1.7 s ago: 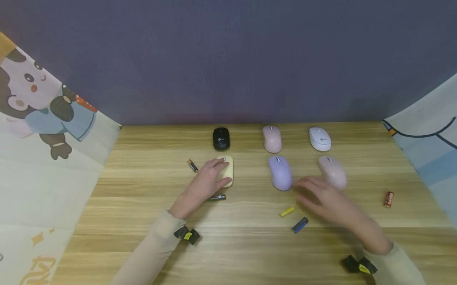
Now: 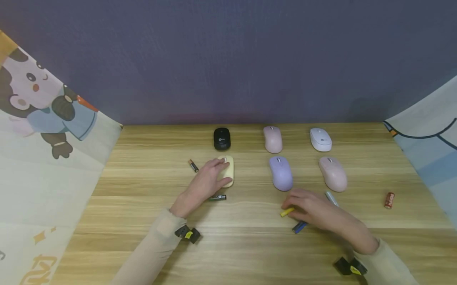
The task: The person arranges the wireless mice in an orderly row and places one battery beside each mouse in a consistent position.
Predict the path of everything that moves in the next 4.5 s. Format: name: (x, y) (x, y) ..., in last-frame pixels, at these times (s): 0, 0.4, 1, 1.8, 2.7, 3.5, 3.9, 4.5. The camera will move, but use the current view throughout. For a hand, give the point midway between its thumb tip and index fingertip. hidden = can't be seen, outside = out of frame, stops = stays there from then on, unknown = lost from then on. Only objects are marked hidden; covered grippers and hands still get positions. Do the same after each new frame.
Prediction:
yellow battery: (287, 211) (286, 210) (287, 210) (301, 178) (327, 143) (334, 138) (337, 139) (338, 139)
right hand: (288, 215) (288, 215) (289, 213) (304, 181) (332, 146) (341, 140) stops

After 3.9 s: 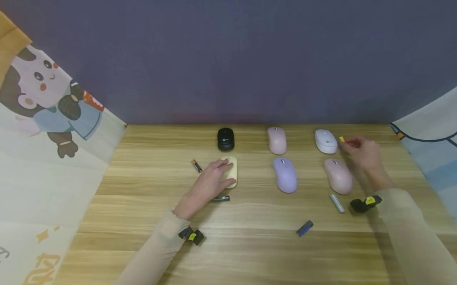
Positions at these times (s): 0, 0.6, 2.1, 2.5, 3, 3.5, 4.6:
right hand: (349, 142) (349, 143) (347, 143) (348, 144) (351, 146) (350, 149) (343, 175)

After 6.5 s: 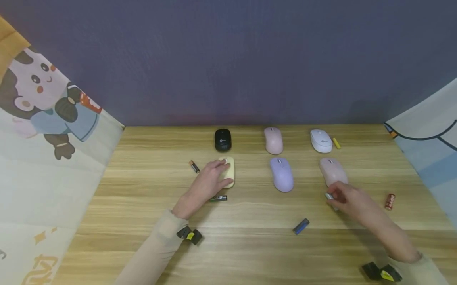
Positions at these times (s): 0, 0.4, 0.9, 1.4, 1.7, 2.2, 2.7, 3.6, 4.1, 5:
pale blue battery: (331, 199) (330, 199) (329, 198) (326, 195) (323, 191) (318, 182) (312, 172) (303, 150) (297, 147) (290, 142)
right hand: (331, 200) (329, 200) (329, 200) (326, 197) (323, 192) (318, 183) (313, 172) (306, 147) (299, 143) (292, 138)

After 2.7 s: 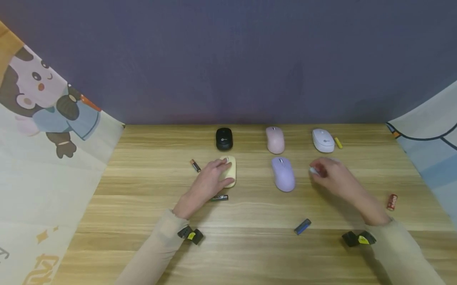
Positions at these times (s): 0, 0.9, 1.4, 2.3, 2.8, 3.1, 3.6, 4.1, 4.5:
pale blue battery: (314, 172) (305, 150) (299, 146) (292, 141) (292, 145) stops
right hand: (315, 172) (308, 147) (301, 143) (294, 138) (294, 141) (294, 141) (294, 141) (297, 143) (299, 148)

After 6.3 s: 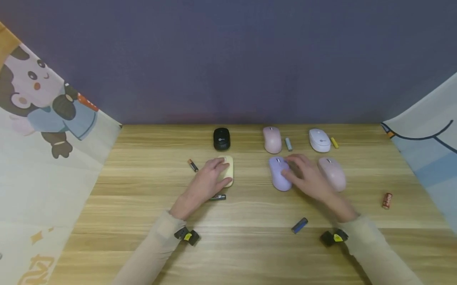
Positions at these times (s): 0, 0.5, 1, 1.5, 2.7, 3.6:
black and copper battery: (193, 165) (193, 165) (193, 165) (193, 165) (203, 154) (232, 140)
left hand: (231, 173) (217, 166) (198, 164) (198, 166) (208, 156) (235, 141)

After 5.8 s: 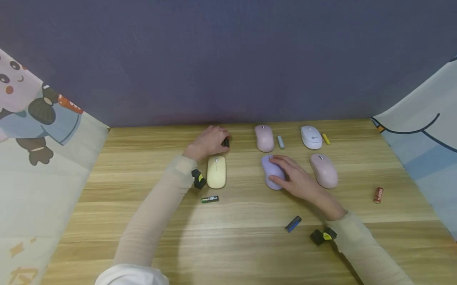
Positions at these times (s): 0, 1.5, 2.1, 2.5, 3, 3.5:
left hand: (231, 143) (229, 158) (225, 173) (222, 184) (221, 194) (219, 201)

